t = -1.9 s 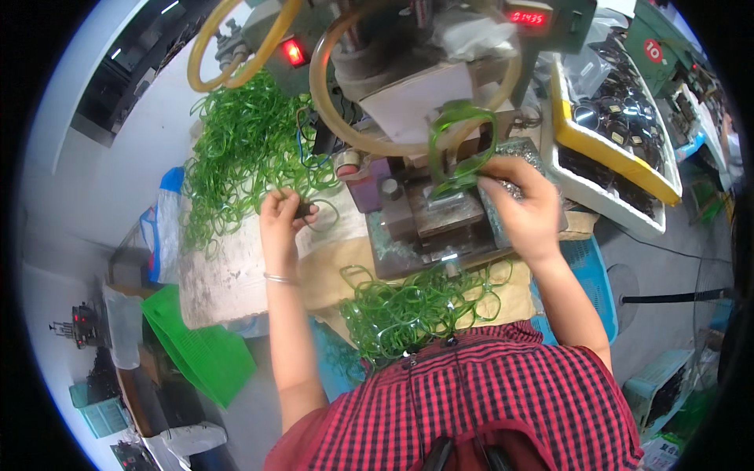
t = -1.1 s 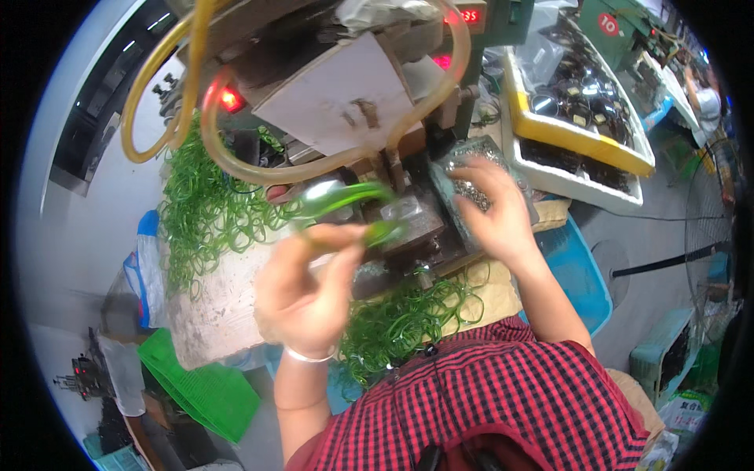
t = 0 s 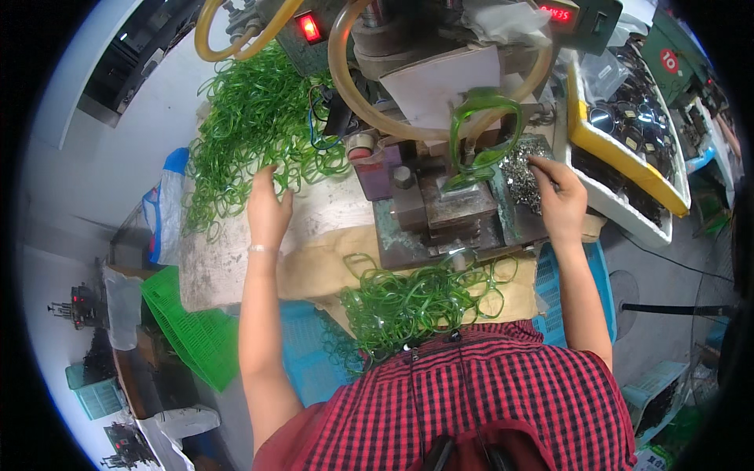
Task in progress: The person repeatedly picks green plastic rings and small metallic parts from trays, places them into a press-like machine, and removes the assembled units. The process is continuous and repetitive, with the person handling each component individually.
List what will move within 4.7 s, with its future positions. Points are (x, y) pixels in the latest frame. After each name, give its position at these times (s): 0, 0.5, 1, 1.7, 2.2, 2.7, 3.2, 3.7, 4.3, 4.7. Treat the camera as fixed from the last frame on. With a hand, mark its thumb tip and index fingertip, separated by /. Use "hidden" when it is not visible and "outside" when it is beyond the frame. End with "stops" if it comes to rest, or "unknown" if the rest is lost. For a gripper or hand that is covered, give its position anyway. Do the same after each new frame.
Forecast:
green plastic eyeglass frame: (483, 139) (483, 139) (457, 137) hidden hidden hidden hidden hidden hidden hidden
green plastic eyeglass frame: hidden (307, 203) (304, 190) (414, 185) (486, 137) (488, 140) (488, 140) (462, 138) hidden hidden
green plastic eyeglass frame: hidden hidden hidden hidden hidden hidden (314, 175) (307, 213) (331, 143) (457, 195)
left hand: (285, 188)/(271, 165) (313, 213)/(305, 193) (286, 195)/(281, 188) (420, 221)/(409, 196) (464, 177)/(457, 160) (292, 178)/(285, 167) (314, 173)/(309, 164) (291, 193)/(284, 181) (313, 150)/(303, 132) (428, 203)/(410, 187)
right hand: (539, 172)/(537, 159) (561, 210)/(561, 201) (473, 174)/(475, 148) (533, 190)/(538, 174) (532, 180)/(537, 177) (540, 172)/(539, 166) (547, 187)/(549, 174) (493, 170)/(494, 159) (457, 178)/(469, 153) (530, 188)/(534, 169)

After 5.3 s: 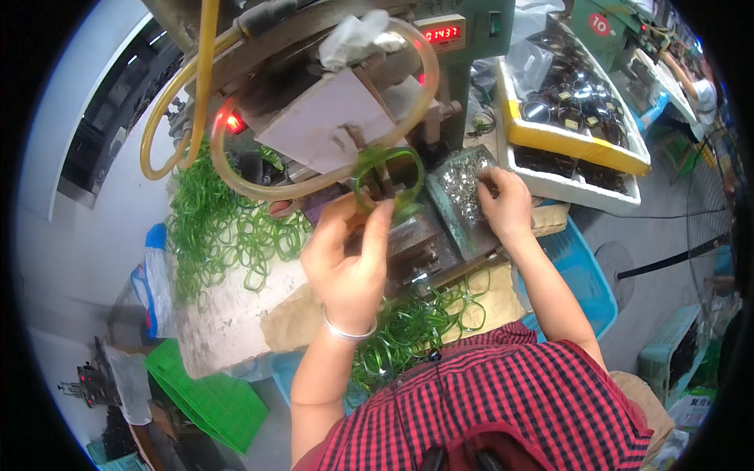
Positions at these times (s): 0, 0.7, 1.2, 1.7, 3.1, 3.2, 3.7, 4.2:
green plastic eyeglass frame: (389, 183) (416, 174) (416, 174) (398, 174) hidden hidden hidden hidden
left hand: (386, 205)/(369, 202) (227, 277)/(222, 271) (264, 203)/(252, 206) (258, 221)/(258, 228) (238, 246)/(225, 231) (234, 240)/(228, 239) (234, 233)/(234, 230) (200, 220)/(198, 214)
right hand: (481, 185)/(484, 179) (487, 187)/(484, 178) (497, 203)/(495, 195) (416, 202)/(418, 170) (484, 205)/(487, 201) (483, 199)/(485, 197) (486, 202)/(487, 198) (485, 195)/(483, 186)

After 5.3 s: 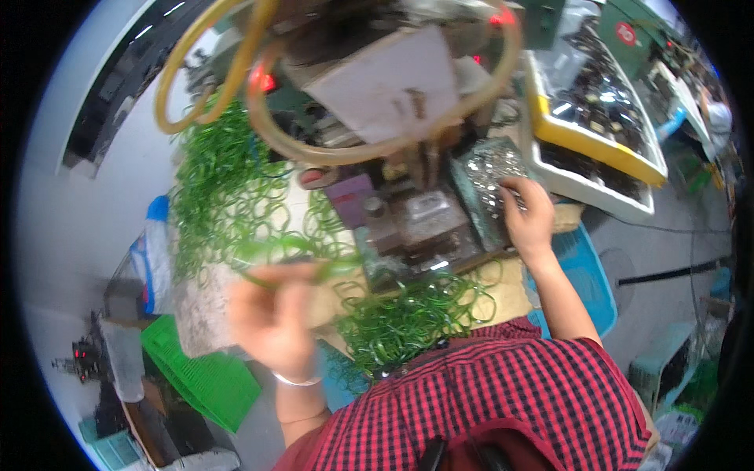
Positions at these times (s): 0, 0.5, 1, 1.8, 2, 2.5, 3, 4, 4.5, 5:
green plastic eyeglass frame: (295, 259) (432, 161) (443, 161) (443, 161) (426, 161) (393, 291) hidden hidden hidden hidden
green plastic eyeglass frame: hidden hidden (320, 247) (321, 235) (307, 233) (277, 189) (427, 166) (438, 159) (438, 159) (402, 256)
green plastic eyeglass frame: hidden hidden hidden hidden hidden hidden hidden (313, 238) (279, 211) (296, 215)
left hand: (292, 276)/(280, 268) (423, 193)/(409, 184) (205, 273)/(197, 262) (304, 226)/(305, 229) (278, 217)/(283, 219) (260, 215)/(231, 198) (418, 205)/(408, 195) (302, 247)/(311, 241) (271, 212)/(273, 206) (258, 237)/(254, 227)
right hand: (508, 191)/(506, 184) (501, 179)/(500, 171) (533, 197)/(532, 188) (517, 219)/(514, 209) (446, 193)/(443, 171) (425, 206)/(429, 165) (502, 178)/(507, 172) (493, 177)/(492, 170) (493, 202)/(490, 191) (434, 193)/(438, 162)

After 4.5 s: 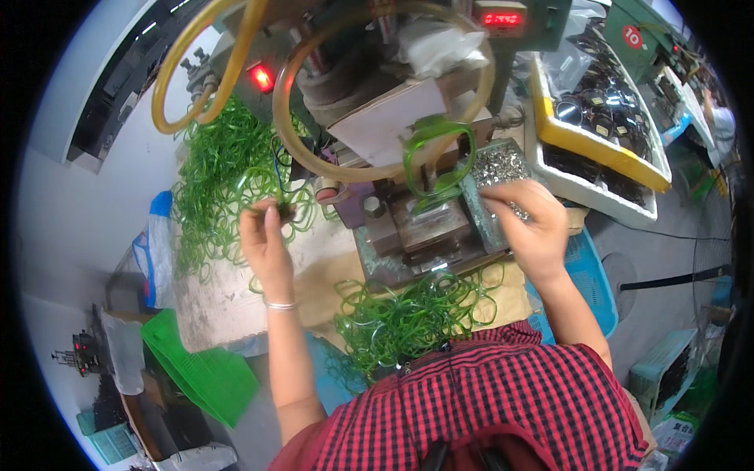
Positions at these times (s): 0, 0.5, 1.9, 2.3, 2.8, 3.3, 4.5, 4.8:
green plastic eyeglass frame: (438, 162) (402, 257) hidden hidden hidden hidden hidden hidden
green plastic eyeglass frame: (280, 210) (296, 215) (433, 164) (433, 164) (433, 164) (420, 257) hidden hidden
green plastic eyeglass frame: hidden hidden (301, 212) (318, 203) (287, 212) (291, 190) (443, 161) (443, 161)
left hand: (272, 211)/(274, 205) (259, 236)/(254, 226) (269, 247)/(264, 238) (304, 217)/(309, 210) (270, 210)/(271, 211) (253, 213)/(249, 206) (270, 232)/(259, 224) (311, 189)/(302, 189)
right hand: (494, 204)/(491, 193) (435, 193)/(440, 162) (515, 190)/(514, 181) (514, 196)/(511, 187) (467, 190)/(463, 169) (430, 197)/(434, 159) (517, 191)/(521, 187) (498, 186)/(498, 178)

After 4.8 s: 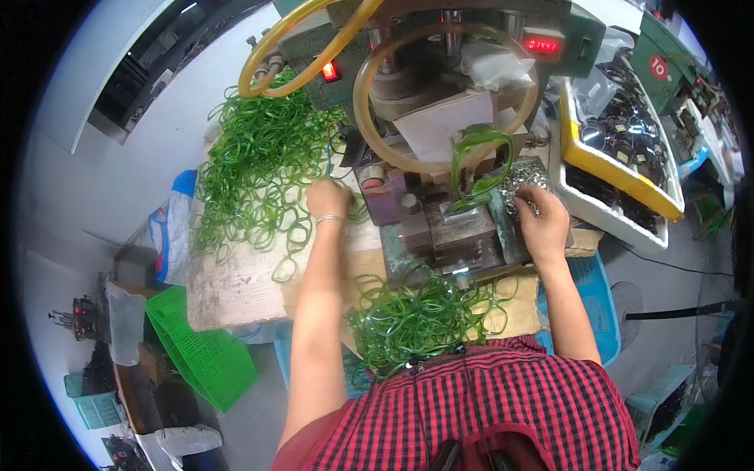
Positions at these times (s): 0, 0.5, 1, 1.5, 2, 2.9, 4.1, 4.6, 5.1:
green plastic eyeglass frame: (479, 168) (479, 168) (445, 212) hidden hidden hidden hidden hidden hidden
green plastic eyeglass frame: (348, 198) (321, 219) (333, 204) (462, 187) (481, 169) (371, 176) hidden hidden hidden
green plastic eyeglass frame: hidden hidden hidden (343, 209) (343, 209) (318, 230) (438, 206) (487, 167) (476, 175)
left hand: (340, 186)/(331, 184) (304, 211)/(302, 211) (309, 229)/(303, 220) (448, 220)/(444, 207) (463, 209)/(455, 194) (312, 212)/(312, 210) (442, 232)/(435, 219) (473, 203)/(462, 200) (315, 213)/(312, 202)
right hand: (522, 202)/(523, 194) (535, 231)/(534, 219) (471, 202)/(474, 174) (516, 207)/(519, 188) (530, 197)/(535, 194) (546, 229)/(545, 222) (523, 211)/(527, 197) (542, 193)/(542, 189) (533, 200)/(532, 190)

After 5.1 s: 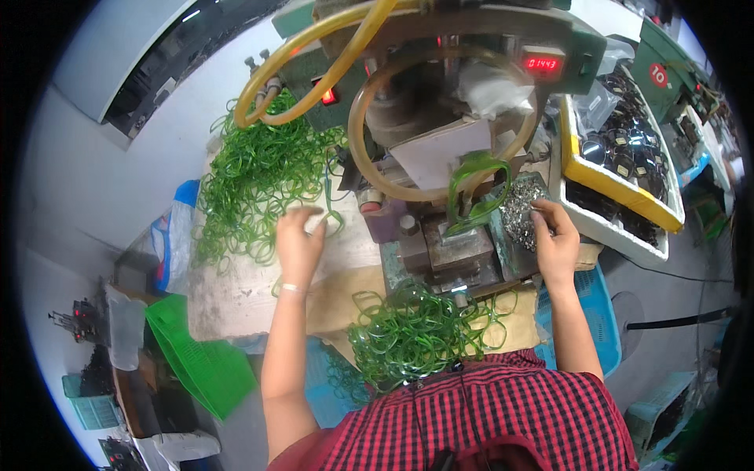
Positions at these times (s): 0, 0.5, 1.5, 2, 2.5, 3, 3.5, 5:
green plastic eyeglass frame: (331, 208) (332, 200) (347, 187) (461, 201) (457, 189) (495, 189) (495, 189) hidden
green plastic eyeglass frame: hidden hidden hidden (296, 270) (296, 270) (296, 270) (267, 238) (465, 197)
left hand: (320, 224)/(318, 213) (330, 203)/(318, 207) (333, 207)/(321, 194) (458, 228)/(449, 218) (456, 224)/(448, 214) (242, 250)/(239, 252) (252, 228)/(261, 232) (461, 225)/(452, 216)
right hand: (535, 215)/(534, 206) (559, 237)/(559, 231) (463, 222)/(466, 187) (530, 243)/(538, 236) (508, 222)/(505, 208) (534, 223)/(534, 214) (573, 250)/(572, 243) (537, 209)/(541, 206)

